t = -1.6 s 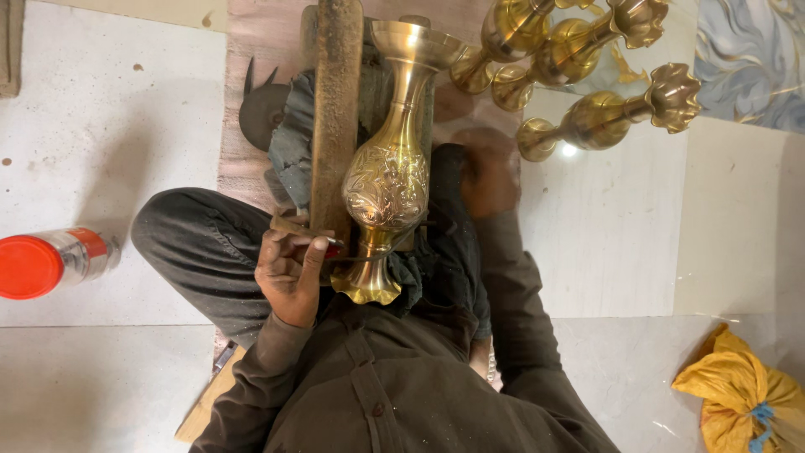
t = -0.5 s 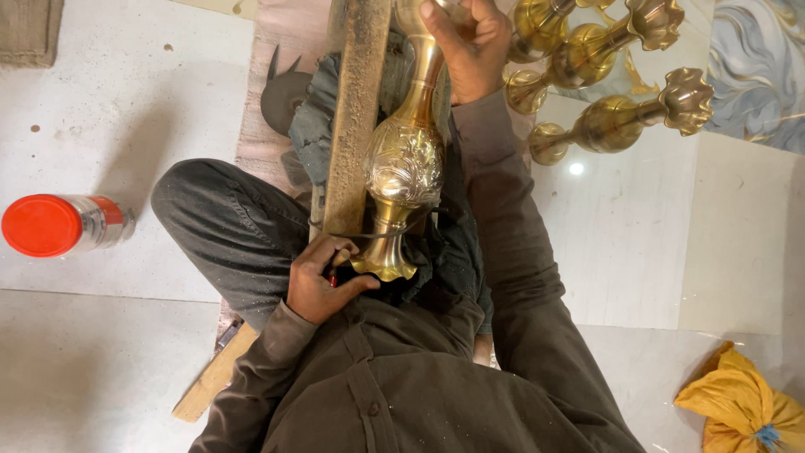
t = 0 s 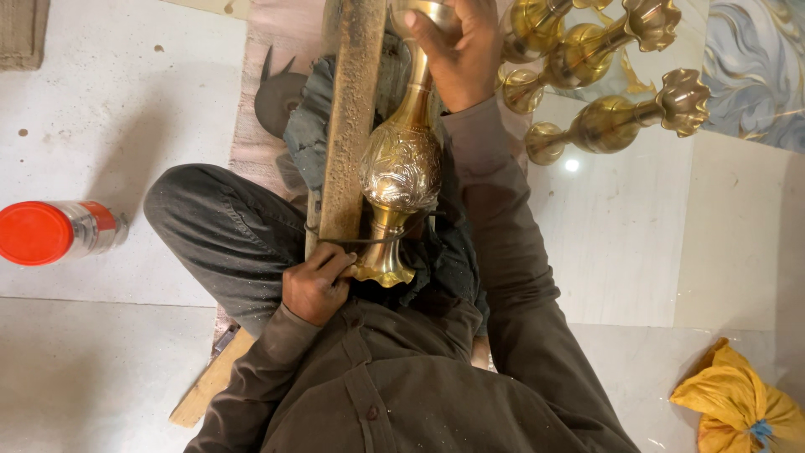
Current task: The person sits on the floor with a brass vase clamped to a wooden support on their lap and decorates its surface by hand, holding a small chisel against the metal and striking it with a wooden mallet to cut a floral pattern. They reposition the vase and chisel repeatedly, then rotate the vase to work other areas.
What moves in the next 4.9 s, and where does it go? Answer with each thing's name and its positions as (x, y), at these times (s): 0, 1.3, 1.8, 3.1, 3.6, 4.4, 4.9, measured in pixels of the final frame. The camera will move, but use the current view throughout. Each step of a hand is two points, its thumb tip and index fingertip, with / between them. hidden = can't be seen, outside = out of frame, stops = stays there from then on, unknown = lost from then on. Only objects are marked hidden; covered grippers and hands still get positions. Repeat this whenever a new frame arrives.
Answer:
small chisel with red band: hidden hidden hidden hidden (343, 276) (346, 282) (349, 293)
left hand: (350, 266)/(352, 255) (336, 279)/(346, 253) (347, 280)/(355, 255) (341, 269)/(340, 254) (344, 273)/(343, 260) (352, 277)/(348, 265) (349, 287)/(350, 273)
right hand: (416, 16)/outside (439, 30)/(454, 11) (441, 29)/(446, 10) (437, 62)/(446, 31) (397, 200)/(455, 150) (395, 201)/(437, 148) (399, 205)/(429, 150)

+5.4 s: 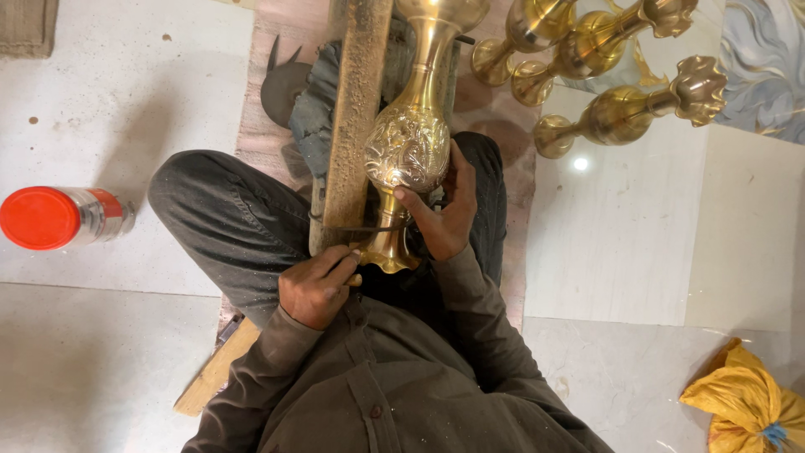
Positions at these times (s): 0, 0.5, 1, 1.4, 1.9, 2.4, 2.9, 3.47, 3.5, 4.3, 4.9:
small chisel with red band: (352, 279) (352, 281) hidden hidden hidden (351, 242) (350, 250) (351, 253) (351, 254) (327, 266) (319, 163)
left hand: (354, 273)/(356, 255) (355, 267)/(356, 249) (351, 262)/(350, 246) (351, 263)/(352, 248) (382, 276)/(355, 205) (391, 271)/(361, 229) (389, 275)/(358, 228) (389, 281)/(360, 235) (389, 281)/(360, 235) (354, 285)/(346, 243) (335, 161)/(333, 158)
right hand: (399, 189)/(448, 139) (403, 197)/(446, 140) (390, 198)/(457, 150) (398, 193)/(448, 144) (395, 190)/(460, 146) (398, 180)/(448, 135) (391, 186)/(448, 137) (502, 225)/(509, 223) (504, 228)/(515, 222) (369, 195)/(441, 126) (436, 233)/(440, 199)

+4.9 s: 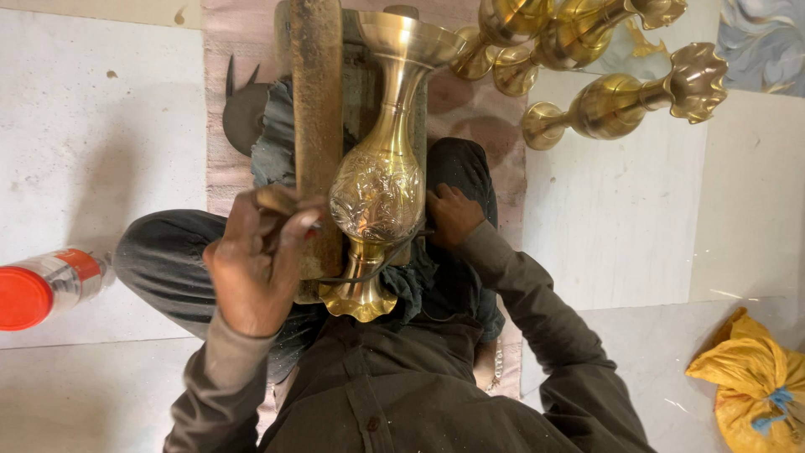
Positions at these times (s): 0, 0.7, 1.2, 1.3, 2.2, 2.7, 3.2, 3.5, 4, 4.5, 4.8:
small chisel with red band: (287, 209) (320, 150) (338, 142) (340, 144) (347, 154) (350, 157) (348, 145) (347, 145) (352, 145) (354, 147) (360, 152)
flat wooden mallet: hidden (648, 112) (511, 140) (498, 136) (544, 73) (468, 79) (499, 63) (455, 62) (435, 67) (469, 64) (523, 71)
left hand: (304, 204)/(302, 200) (341, 157)/(324, 141) (361, 159)/(344, 131) (365, 159)/(345, 135) (374, 159)/(349, 140) (379, 161)/(356, 153) (375, 156)/(348, 139) (377, 158)/(353, 145) (381, 159)/(350, 128) (381, 160)/(356, 136) (385, 158)/(360, 138)
right hand: (429, 235)/(429, 199) (561, 200)/(574, 160) (519, 194)/(536, 140) (515, 193)/(531, 133) (533, 81)/(494, 60) (503, 98)/(454, 56) (543, 89)/(487, 42) (548, 83)/(479, 38) (527, 114)/(483, 60) (553, 91)/(498, 49) (552, 99)/(502, 60)

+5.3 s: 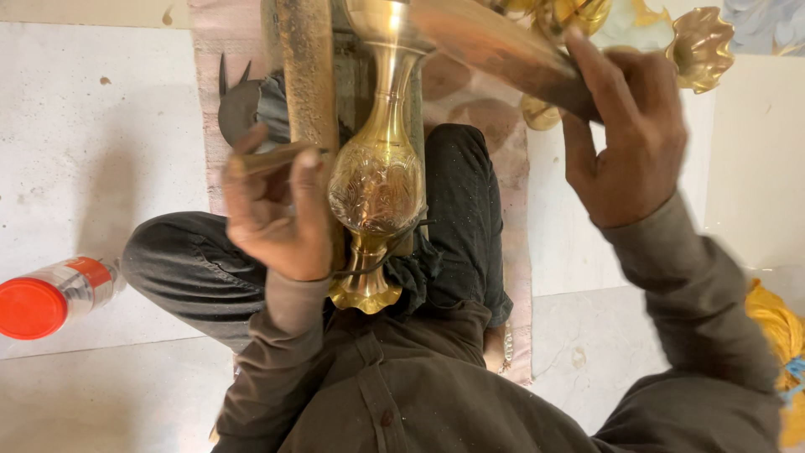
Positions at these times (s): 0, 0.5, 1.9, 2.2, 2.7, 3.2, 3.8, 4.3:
small chisel with red band: (277, 159) (219, 194) (336, 271) (341, 271) (340, 265) (343, 262) stops
flat wooden mallet: (522, 60) (510, 219) (520, 237) (505, 268) stops
left hand: (307, 155)/(259, 132) (243, 184)/(204, 170) (377, 281)/(346, 263) (382, 291)/(351, 245) (375, 300)/(339, 262) (385, 299)/(346, 264) stops
right hand: (579, 108)/(586, 48) (502, 234)/(522, 211) (501, 276)/(518, 283) (461, 228)/(477, 199) (371, 204)/(425, 121) (370, 205)/(425, 118) (433, 179)/(428, 123) (392, 224)/(416, 127)

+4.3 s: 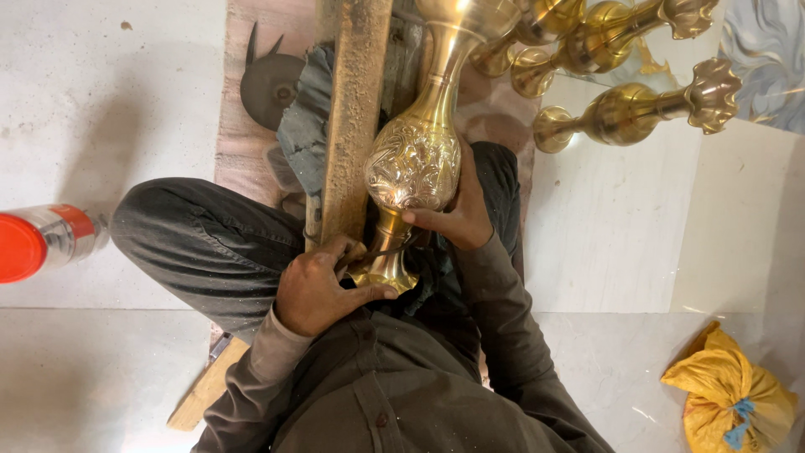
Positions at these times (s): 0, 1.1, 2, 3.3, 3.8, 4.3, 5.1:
engraved brass vase: (414, 162) (413, 156) (412, 186) (427, 240) (437, 148) (445, 296) (492, 201)
left hand: (394, 293)/(355, 254) (389, 288)/(350, 286) (361, 301)/(337, 276) (356, 298)/(329, 260) (379, 280)/(339, 253) (366, 294)/(340, 278) (383, 284)/(356, 268)
right hand: (408, 217)/(442, 127) (402, 206)/(440, 121) (375, 245)/(463, 166) (416, 289)/(466, 198) (462, 144)/(460, 103) (435, 345)/(512, 283) (532, 229)/(517, 192)

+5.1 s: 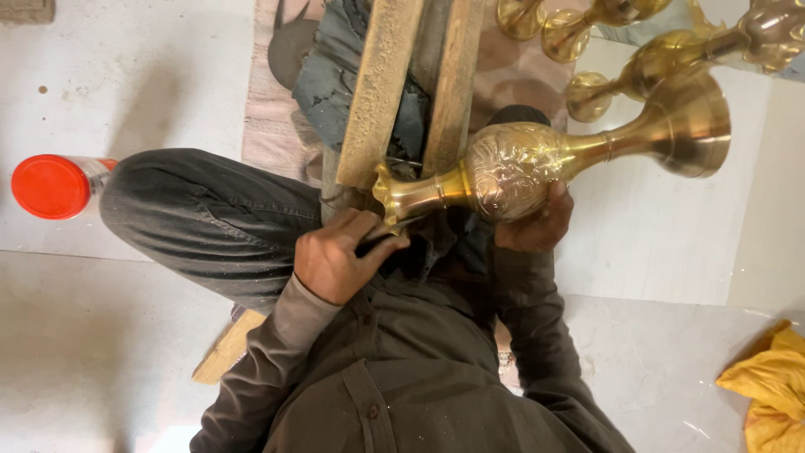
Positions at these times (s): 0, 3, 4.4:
engraved brass vase: (518, 170) hidden outside
plain brass vase: (528, 6) outside (432, 58)
right hand: (560, 194)/(545, 158) outside (396, 171)/(402, 140)

